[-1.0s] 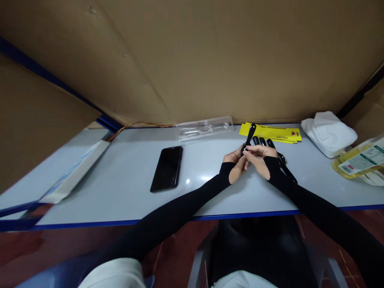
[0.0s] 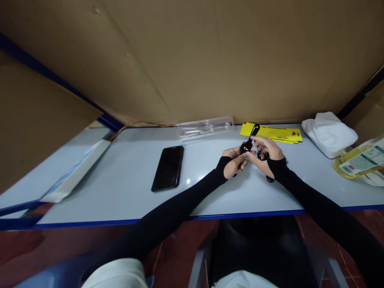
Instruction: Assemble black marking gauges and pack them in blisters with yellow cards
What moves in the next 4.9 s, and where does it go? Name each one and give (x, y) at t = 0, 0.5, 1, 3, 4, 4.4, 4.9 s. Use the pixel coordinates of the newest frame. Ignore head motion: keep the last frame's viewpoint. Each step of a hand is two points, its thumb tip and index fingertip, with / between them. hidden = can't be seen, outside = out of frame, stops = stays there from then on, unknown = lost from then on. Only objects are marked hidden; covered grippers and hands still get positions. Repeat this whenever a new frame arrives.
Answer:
left hand: (254, 154)/(252, 154) (255, 156)/(251, 150) (254, 156)/(251, 150) (253, 155)/(251, 150) (248, 156)/(249, 143) (246, 161)/(252, 146) (250, 162)/(250, 149)
right hand: (251, 156)/(248, 150) (254, 160)/(251, 156) (254, 163)/(252, 160) (256, 163)/(251, 158) (251, 148)/(252, 146) (248, 146)/(249, 152) (249, 157)/(251, 150)

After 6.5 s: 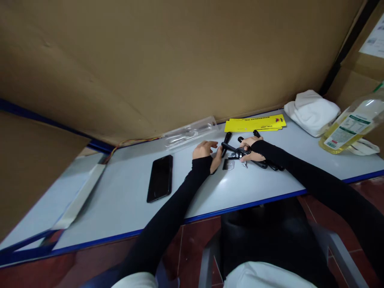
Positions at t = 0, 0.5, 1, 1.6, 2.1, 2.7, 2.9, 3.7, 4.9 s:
black strap-shaped gauge: (224, 146) (209, 142) stops
black strap-shaped gauge: (240, 152) (238, 148) (229, 145) (229, 149) (222, 144) stops
left hand: (222, 148)/(220, 144) (232, 153)/(231, 139) unknown
right hand: (240, 161)/(241, 151) (237, 154)/(237, 142) (231, 148)/(226, 139) (236, 150)/(233, 158) (236, 155)/(230, 154) (235, 159)/(233, 159) (236, 158)/(231, 153) (237, 158)/(229, 153) (235, 158)/(227, 150)

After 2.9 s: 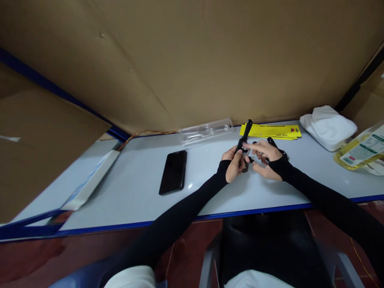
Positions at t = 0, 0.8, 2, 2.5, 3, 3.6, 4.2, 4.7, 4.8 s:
right hand: (254, 162)/(250, 157) (256, 162)/(249, 156) (253, 162)/(247, 153) (253, 162)/(250, 158) (252, 164)/(246, 154) (253, 163)/(244, 147) (248, 156)/(251, 146) stops

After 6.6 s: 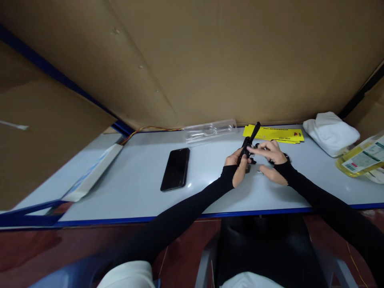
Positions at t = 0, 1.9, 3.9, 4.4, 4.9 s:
black strap-shaped gauge: (258, 146) (258, 146) (246, 161) stops
left hand: (248, 150)/(251, 150) (241, 150)/(244, 144) (263, 172)/(258, 159) (261, 162)/(253, 151) (261, 168)/(254, 160)
right hand: (262, 162)/(248, 146) (256, 158)/(259, 155) (249, 157)/(248, 151) (246, 163)/(248, 158) (249, 161)/(259, 170)

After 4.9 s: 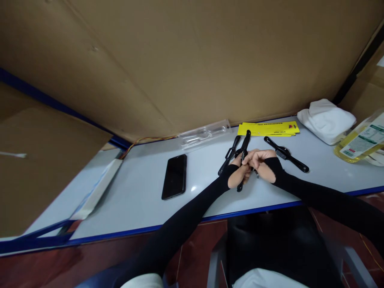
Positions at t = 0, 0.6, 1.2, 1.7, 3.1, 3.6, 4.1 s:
black strap-shaped gauge: (244, 158) (240, 154) (238, 153) (237, 153) (239, 153) (249, 157) (225, 145)
left hand: (257, 165)/(250, 157) (253, 162)/(246, 159) (251, 160)/(250, 152) (251, 158)/(251, 146) (249, 159)/(247, 146) (244, 172)/(243, 155) (230, 147)/(230, 144)
right hand: (243, 160)/(255, 167) (249, 164)/(242, 156) (246, 166)/(244, 162) (248, 168)/(239, 159) (246, 150)/(244, 151) (243, 148)/(247, 157) (251, 147)/(252, 147)

